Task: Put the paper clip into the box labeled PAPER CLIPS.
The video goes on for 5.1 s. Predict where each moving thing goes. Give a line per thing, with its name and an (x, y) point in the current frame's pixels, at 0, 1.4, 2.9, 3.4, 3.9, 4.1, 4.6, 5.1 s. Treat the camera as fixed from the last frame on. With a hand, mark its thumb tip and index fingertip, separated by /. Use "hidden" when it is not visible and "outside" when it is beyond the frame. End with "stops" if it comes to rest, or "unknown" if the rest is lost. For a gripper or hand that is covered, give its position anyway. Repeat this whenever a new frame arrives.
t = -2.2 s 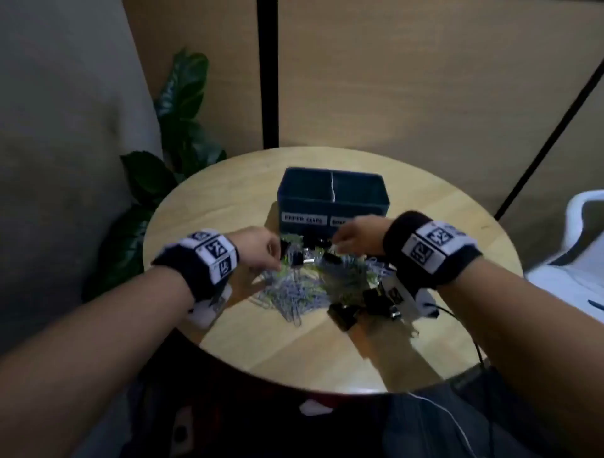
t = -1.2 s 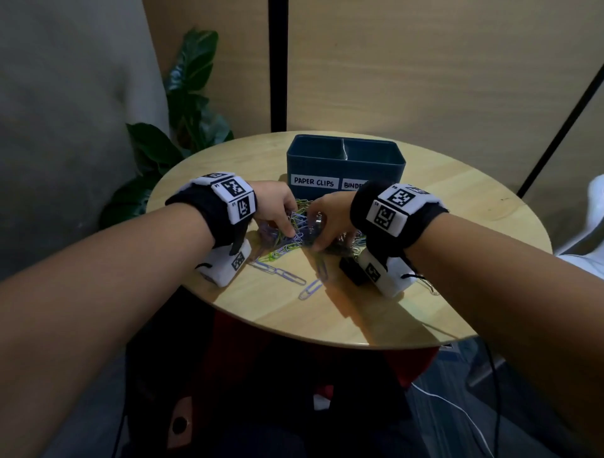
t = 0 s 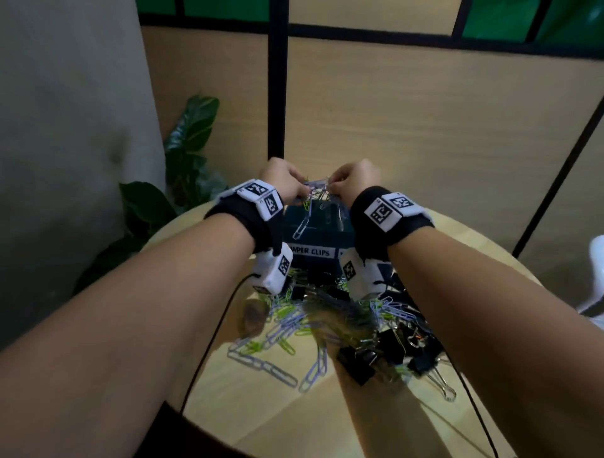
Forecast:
bunch of blue and green paper clips: hidden (313, 315) (332, 225) (317, 198) hidden hidden hidden hidden
left hand: (308, 195)/(303, 187) (290, 324)/(301, 297) (300, 232)/(299, 225) (319, 211)/(310, 211) (301, 195)/(287, 206) (306, 235)/(293, 230) (297, 343)/(321, 302) (291, 321)/(304, 306)
right hand: (329, 185)/(329, 185) (359, 299)/(337, 298) (354, 227)/(354, 219) (320, 205)/(317, 201) (329, 197)/(343, 215) (325, 183)/(321, 188) (335, 296)/(337, 290) (342, 311)/(334, 302)

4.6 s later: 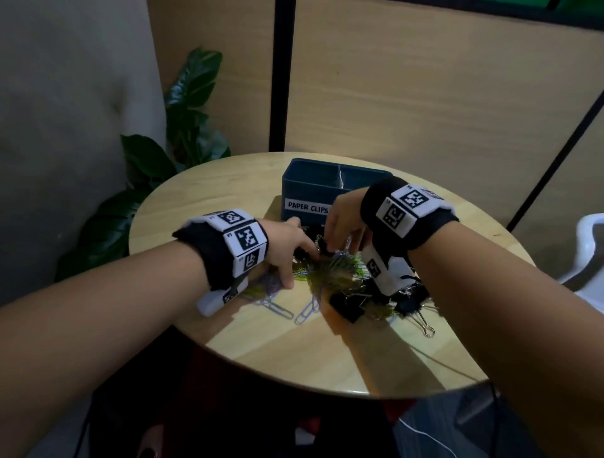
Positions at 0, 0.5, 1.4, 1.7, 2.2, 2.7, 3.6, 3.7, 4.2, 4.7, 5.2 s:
small bunch of paper clips: hidden (309, 262) (312, 157) hidden hidden hidden hidden hidden hidden hidden hidden
black binder clip: (282, 236) (282, 236) (282, 236) (282, 236) (282, 236) (282, 236) (282, 236) (282, 236) (282, 236) (270, 262) (274, 266)
small black binder clip: (299, 247) (299, 247) (299, 247) (299, 247) (299, 247) (298, 259) (298, 269) (298, 269) (298, 269) (290, 269) (288, 241)
left hand: (294, 288)/(318, 255) (289, 268)/(301, 256) (313, 166)/(312, 159) (319, 167)/(313, 166) (286, 241)/(303, 220) (302, 247)/(293, 229) (263, 228)/(276, 232) (260, 235)/(268, 242) (258, 245)/(268, 251) (257, 248)/(267, 251) (256, 253)/(263, 252)
right hand: (332, 248)/(333, 245) (337, 263)/(330, 255) (333, 153)/(321, 157) (327, 158)/(318, 163) (339, 235)/(316, 225) (336, 226)/(326, 222) (302, 235)/(295, 232) (306, 235)/(298, 237) (322, 229)/(293, 238) (319, 254)/(299, 266) (313, 247)/(291, 233)

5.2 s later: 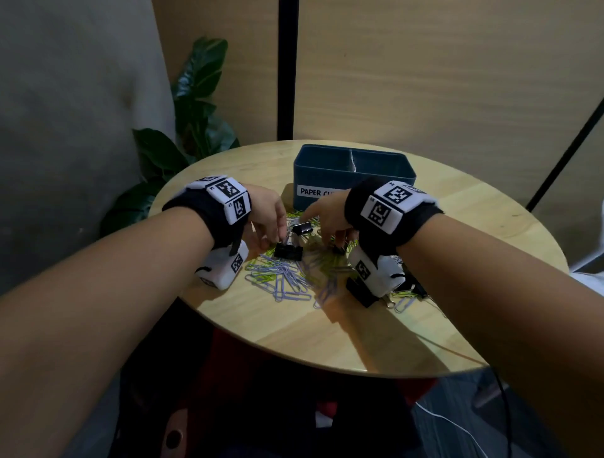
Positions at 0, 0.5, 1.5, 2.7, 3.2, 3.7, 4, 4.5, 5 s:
large bunch of blue and green paper clips: (281, 276) (281, 276) (281, 276) (281, 276) (281, 276) (281, 276) (281, 276) (308, 265) (321, 265)
left hand: (271, 240)/(278, 239) (283, 221)/(305, 209) (265, 230)/(279, 228) (273, 207)/(278, 203) (266, 209)/(291, 232) (280, 237)/(299, 238) (257, 276)/(257, 250) (293, 278)/(296, 229) (303, 267)/(307, 228)
right hand: (327, 232)/(305, 219) (336, 226)/(324, 223) (308, 226)/(302, 219) unknown

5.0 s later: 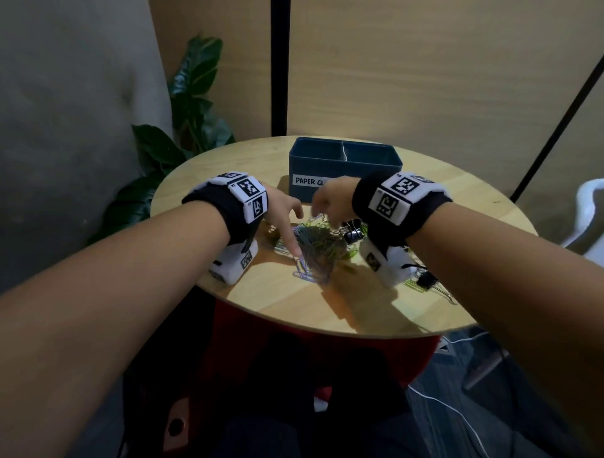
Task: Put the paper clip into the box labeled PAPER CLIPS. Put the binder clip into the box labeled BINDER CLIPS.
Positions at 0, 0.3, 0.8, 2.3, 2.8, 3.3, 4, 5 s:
large bunch of blue and green paper clips: (316, 246) (306, 235) (310, 227) hidden hidden hidden hidden hidden
bunch of green and blue paper clips: hidden hidden hidden hidden (331, 245) (331, 245) (327, 236) (337, 150)
left hand: (300, 248)/(302, 214) (295, 245)/(290, 226) (298, 231)/(300, 218) (325, 160)/(319, 156) (306, 223)/(320, 224) (311, 243)/(311, 228) (310, 240)/(310, 228) (313, 153)/(318, 142)
right hand: (324, 223)/(313, 208) (311, 250)/(301, 216) (319, 227)/(314, 219) (340, 149)/(336, 151) (377, 224)/(376, 220) (362, 228)/(358, 223) (359, 242)/(349, 233) (354, 158)/(344, 150)

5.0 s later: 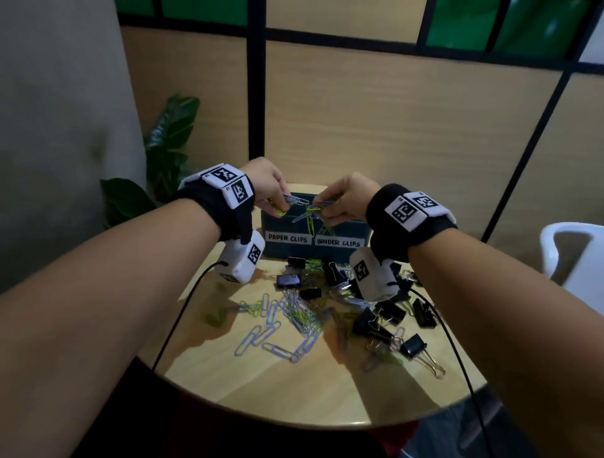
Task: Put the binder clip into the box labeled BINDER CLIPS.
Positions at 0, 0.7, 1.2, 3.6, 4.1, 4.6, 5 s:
black binder clip: (288, 280) (288, 280) (288, 280) (259, 280) (252, 284) (252, 284) (256, 292)
left hand: (283, 212)/(287, 203) (290, 197)/(292, 184) (280, 268)/(293, 269) (281, 265)/(289, 256) (268, 261)/(288, 271) (248, 262)/(254, 262) (273, 275)/(253, 278)
right hand: (325, 216)/(315, 208) (300, 196)/(297, 185) (333, 287)/(334, 284) (302, 273)/(308, 274) unknown

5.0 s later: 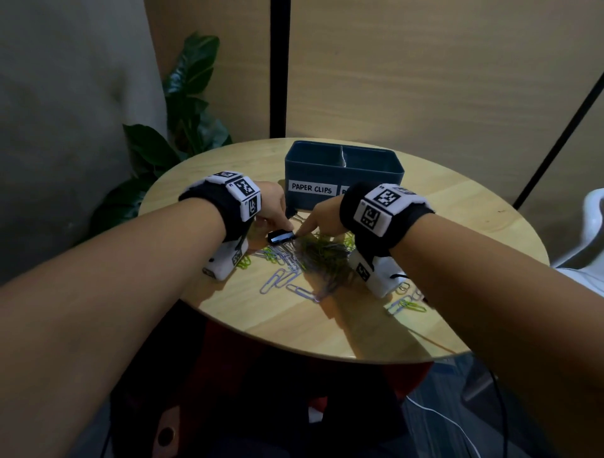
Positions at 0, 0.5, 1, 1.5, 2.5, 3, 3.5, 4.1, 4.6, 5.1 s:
tangled bunch of green and blue paper clips: (323, 255) (323, 255) (323, 255) (323, 255) (321, 260) (336, 252) (325, 247) (336, 157) (324, 130) hidden
black binder clip: (280, 237) (280, 222) (284, 225) stops
left hand: (296, 224)/(276, 226) (281, 205)/(271, 204) (251, 224)/(255, 228) (243, 252)/(259, 250) (297, 263)/(306, 245) (323, 267)/(323, 235) (317, 256)/(314, 234) (325, 174)/(321, 168) (318, 147)/(312, 144) (334, 171)/(327, 169)

